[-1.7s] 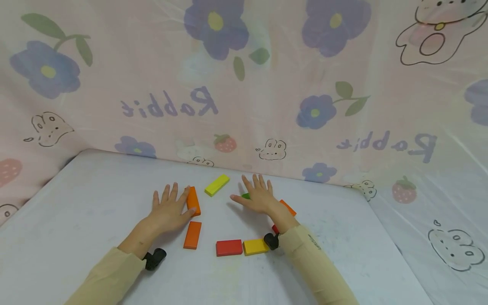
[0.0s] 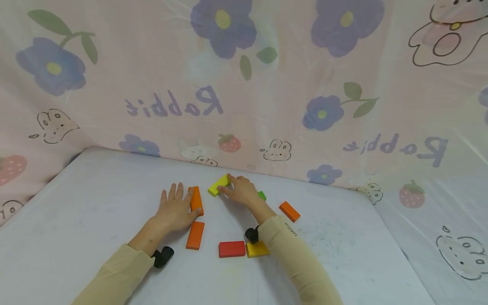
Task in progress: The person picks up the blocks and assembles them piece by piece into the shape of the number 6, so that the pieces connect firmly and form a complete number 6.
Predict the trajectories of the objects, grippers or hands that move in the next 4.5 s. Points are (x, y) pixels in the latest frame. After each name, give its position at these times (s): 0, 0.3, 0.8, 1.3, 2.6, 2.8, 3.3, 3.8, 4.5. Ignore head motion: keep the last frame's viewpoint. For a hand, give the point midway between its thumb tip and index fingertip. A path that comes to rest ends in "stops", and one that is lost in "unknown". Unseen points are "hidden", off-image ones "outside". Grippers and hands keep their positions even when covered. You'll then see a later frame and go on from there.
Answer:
long orange block: (197, 200) (196, 200) (200, 202) (204, 205) (209, 208) stops
left hand: (196, 202) (196, 203) (201, 205) (206, 209) (211, 210) stops
right hand: (224, 182) (224, 182) (229, 185) (230, 184) (227, 184) (228, 185) (236, 186) (251, 192) (260, 196)

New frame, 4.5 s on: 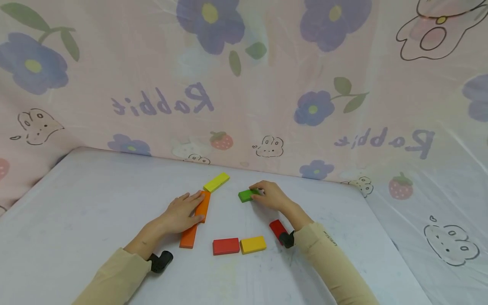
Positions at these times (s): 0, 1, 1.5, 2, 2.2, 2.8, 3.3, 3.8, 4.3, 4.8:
green block: (249, 195) (239, 208) (232, 211) (225, 212) (223, 212) stops
right hand: (253, 193) (243, 209) (236, 212) (230, 213) (227, 214) (223, 216) (223, 215) (234, 217) (253, 219) (271, 221)

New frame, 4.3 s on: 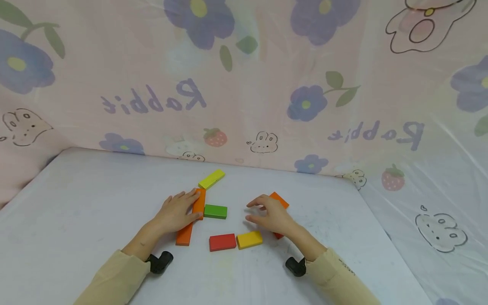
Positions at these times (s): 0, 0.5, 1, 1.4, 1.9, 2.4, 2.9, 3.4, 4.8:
dark red block: (278, 234) (278, 234) (275, 227) (276, 226) (273, 226) (265, 222) (258, 219) (252, 219) (238, 215)
right hand: (249, 215) (267, 216) (272, 220) (275, 222) (272, 223) (264, 219) (256, 217) (250, 215) (236, 214)

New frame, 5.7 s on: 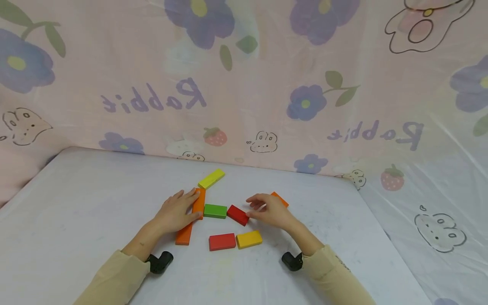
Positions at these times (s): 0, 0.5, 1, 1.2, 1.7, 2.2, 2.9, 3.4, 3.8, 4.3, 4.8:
orange block: (280, 200) (279, 200) (278, 200) (278, 200) (277, 200) (277, 202) (272, 209) (265, 215) (261, 217) (257, 221) (258, 229)
right hand: (249, 210) (264, 208) (273, 205) (275, 203) (277, 199) (278, 199) (272, 206) (265, 211) (261, 214) (258, 218) (258, 226)

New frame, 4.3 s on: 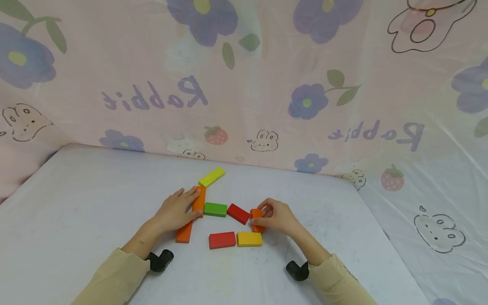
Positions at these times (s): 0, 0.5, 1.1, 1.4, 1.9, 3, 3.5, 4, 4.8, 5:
orange block: (258, 220) (259, 228) (257, 232) (254, 233) (250, 233) stops
golden yellow block: (249, 239) (250, 244) (248, 250) (247, 252) (245, 254) (245, 254) (244, 254) (240, 253) (235, 252) (233, 252)
light red block: (223, 240) (223, 240) (223, 240) (223, 240) (223, 240) (223, 240) (223, 240) (216, 239) (211, 238) (210, 238)
right hand: (258, 217) (258, 225) (256, 229) (255, 229) (253, 229) (247, 244) (242, 251) (235, 252) (229, 252) (229, 252)

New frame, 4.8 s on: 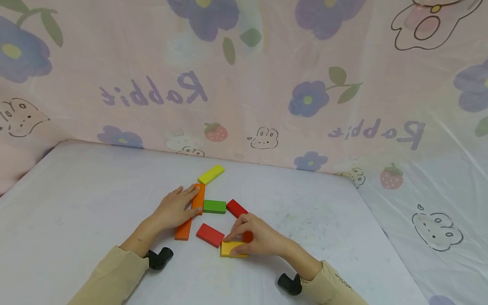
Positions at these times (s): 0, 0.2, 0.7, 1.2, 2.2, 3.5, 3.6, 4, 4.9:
right hand: (229, 249) (228, 250) (238, 237) (245, 227) (240, 230) stops

